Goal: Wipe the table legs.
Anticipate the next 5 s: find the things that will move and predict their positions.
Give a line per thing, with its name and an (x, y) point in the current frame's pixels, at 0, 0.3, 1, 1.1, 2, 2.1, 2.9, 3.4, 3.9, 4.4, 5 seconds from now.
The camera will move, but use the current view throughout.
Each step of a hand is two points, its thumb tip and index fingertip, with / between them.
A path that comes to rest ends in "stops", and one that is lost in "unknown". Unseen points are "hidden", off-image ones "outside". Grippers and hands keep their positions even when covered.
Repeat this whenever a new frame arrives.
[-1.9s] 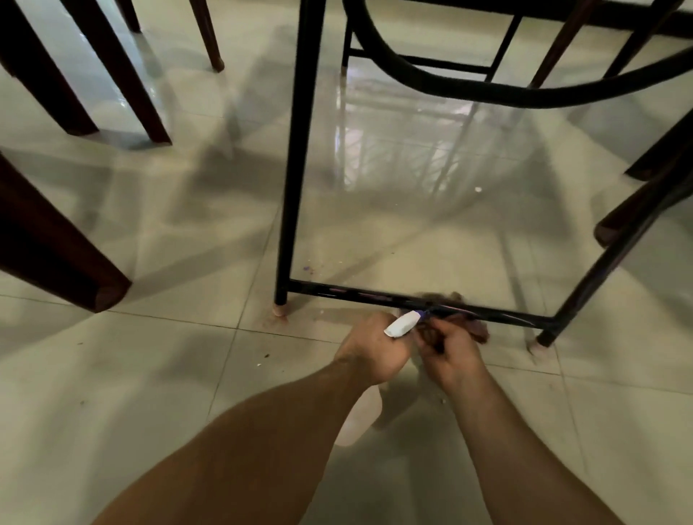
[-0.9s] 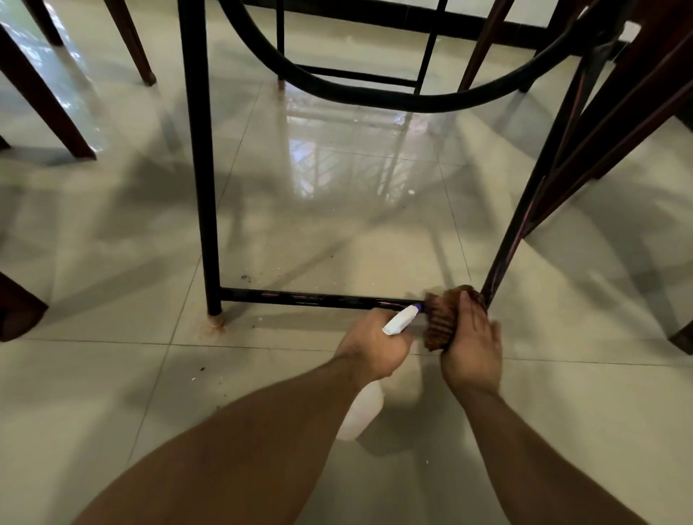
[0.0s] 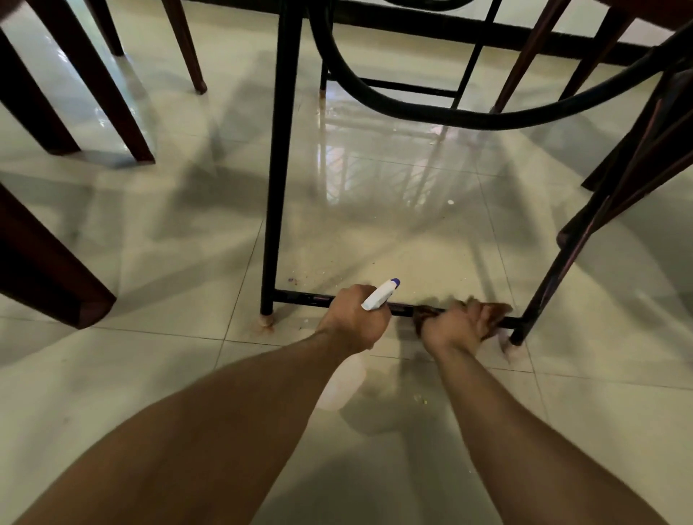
white spray bottle with blue nozzle: (349, 375) (309, 372) (264, 362) (259, 363) (204, 374) (200, 373) (215, 368) (310, 384) (451, 397) (465, 384) (476, 357)
brown checkered cloth: (468, 314) (418, 326) (434, 300) (395, 288) (314, 290) (339, 289) (283, 290) (405, 300) (508, 330) (530, 315) (533, 319)
left hand: (378, 306)/(373, 319) (341, 306)/(338, 317) (290, 293)/(291, 303) (284, 293)/(286, 302) (220, 303)/(229, 307) (218, 303)/(226, 306) (240, 299)/(248, 302) (344, 319)/(348, 321) (481, 343)/(486, 348) (503, 326)/(505, 333) (522, 309)/(523, 320)
right hand: (423, 318)/(446, 298) (426, 327)/(429, 296) (432, 303)/(447, 303) (394, 295)/(406, 289) (313, 308)/(335, 292) (331, 306)/(359, 299) (287, 312)/(294, 279) (409, 325)/(419, 295) (531, 348)/(513, 310) (523, 313)/(539, 308) (530, 310)/(545, 304)

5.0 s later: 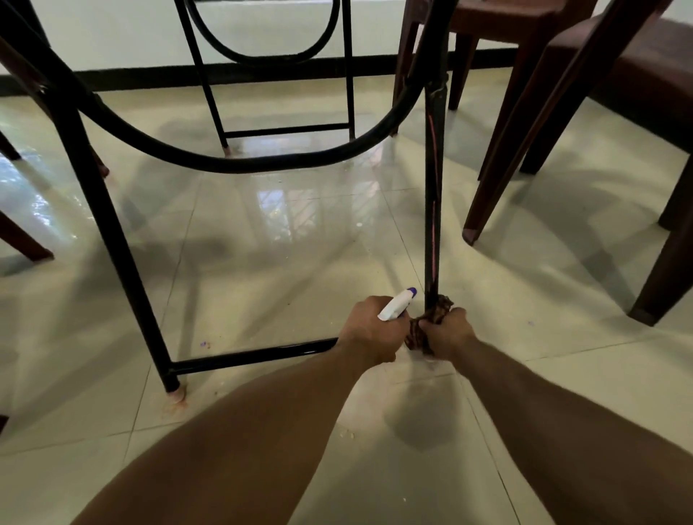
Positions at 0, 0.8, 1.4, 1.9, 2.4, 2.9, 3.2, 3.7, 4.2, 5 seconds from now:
white spray bottle with blue nozzle: (364, 381) (352, 326) (356, 317) (362, 298) (354, 295) (358, 300) (366, 302) (365, 305) (348, 308) (341, 330)
brown checkered cloth: (429, 324) (434, 263) (427, 290) (431, 240) (406, 178) (409, 64) (398, 81) (424, 92) (406, 183) (446, 237)
left hand: (397, 321)/(400, 332) (383, 261)/(384, 270) (384, 245)/(387, 254) (382, 216)/(391, 224) (367, 212)/(377, 217) (371, 218)/(383, 211) (382, 221)/(395, 214) (381, 223)/(396, 217) (366, 225)/(381, 222) (364, 265)/(367, 269)
right hand: (422, 316)/(437, 305) (426, 270)/(437, 264) (417, 274)/(430, 279) (419, 236)/(427, 244) (413, 169)/(404, 159) (440, 24)/outside (425, 27)/(433, 9) (455, 36)/(445, 27) (418, 167)/(436, 137) (425, 275)/(424, 261)

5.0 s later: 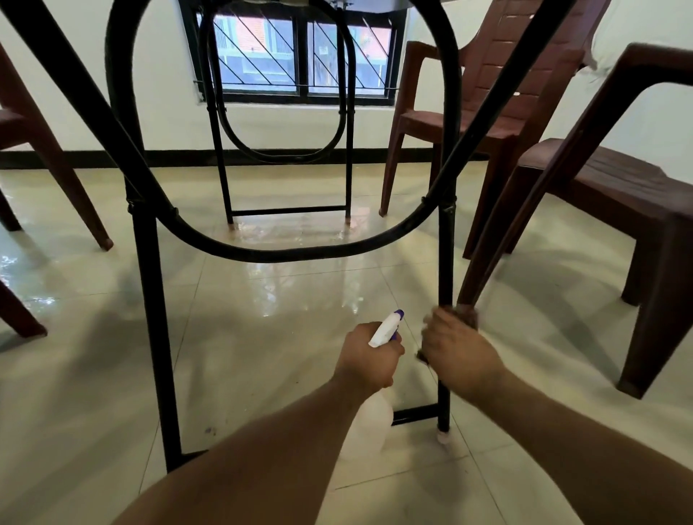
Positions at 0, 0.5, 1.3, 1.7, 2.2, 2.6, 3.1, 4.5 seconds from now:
white spray bottle with blue nozzle: (371, 415) (399, 403) (375, 431) (369, 445) (342, 444) (355, 445) (359, 438) (351, 444)
brown checkered cloth: (457, 319) (492, 260) (439, 280) (442, 296) (435, 402) (446, 369) (437, 401) (434, 480)
left hand: (390, 348)/(392, 352) (416, 332)/(420, 339) (406, 367)/(407, 381) (399, 383)/(403, 391) (372, 378)/(378, 384) (383, 380)/(388, 388) (385, 376)/(390, 384) (382, 376)/(375, 388)
right hand: (441, 355)/(439, 342) (511, 258)/(518, 249) (445, 316)/(423, 290) (459, 329)/(433, 300) (436, 411)/(423, 401) (449, 396)/(457, 372) (431, 417)/(452, 401) (443, 459)/(446, 430)

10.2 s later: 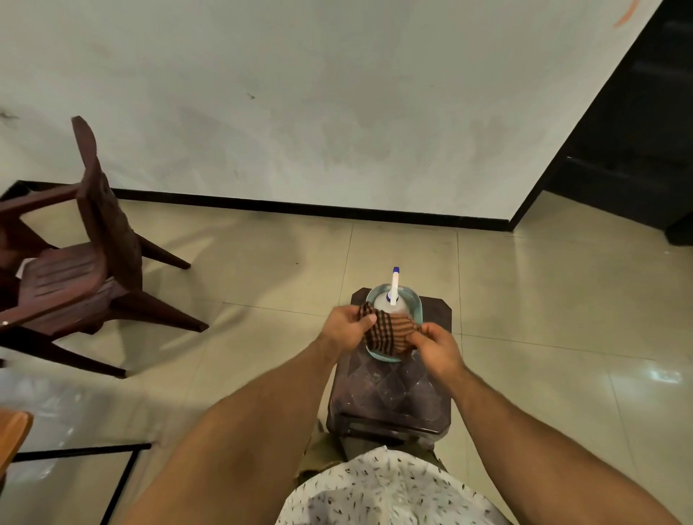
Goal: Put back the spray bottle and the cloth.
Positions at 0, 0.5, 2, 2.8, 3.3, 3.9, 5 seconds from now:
brown checkered cloth: (388, 331) (356, 325) (293, 360) (294, 347) (314, 335) (315, 312) (336, 335)
left hand: (370, 316)/(371, 321) (341, 292)/(347, 309) (292, 335)/(296, 348) (283, 331)/(293, 327) (291, 322)/(301, 323) (291, 297)/(296, 293) (323, 324)/(329, 328)
right hand: (407, 335)/(406, 334) (369, 331)/(370, 329) (327, 359)/(319, 366) (321, 331)/(318, 333) (337, 327)/(326, 308) (322, 317)/(338, 286) (346, 310)/(353, 311)

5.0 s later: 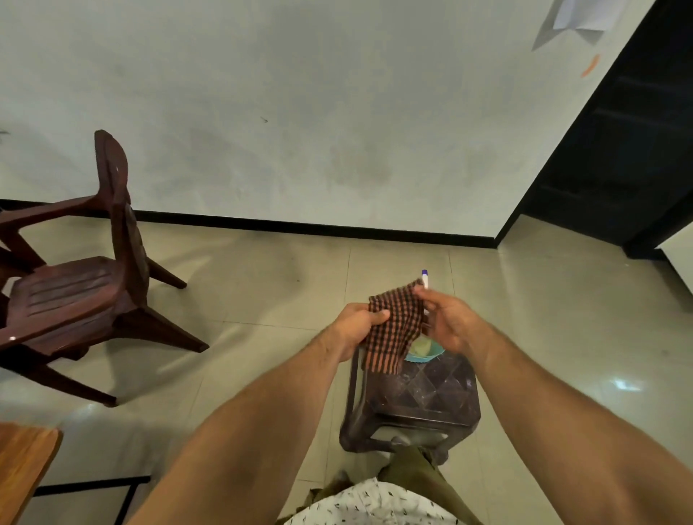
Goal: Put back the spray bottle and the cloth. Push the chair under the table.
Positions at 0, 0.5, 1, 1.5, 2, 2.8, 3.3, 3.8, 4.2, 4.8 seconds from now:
brown checkered cloth: (393, 326) (411, 369) (420, 340) (422, 347) (421, 338) (421, 340) (421, 340) hidden hidden hidden
left hand: (386, 313)/(388, 319) (402, 338)/(404, 347) (411, 326)/(407, 325) (411, 334)/(405, 335) (409, 334)/(405, 327) (422, 340)/(413, 328) (365, 357)/(349, 339) outside outside unknown
right hand: (411, 298)/(411, 301) (421, 352)/(423, 345) (442, 326)/(436, 313) (440, 333)/(436, 325) (436, 330)/(433, 325) (432, 339)/(429, 328) (373, 354)/(369, 335) outside outside unknown

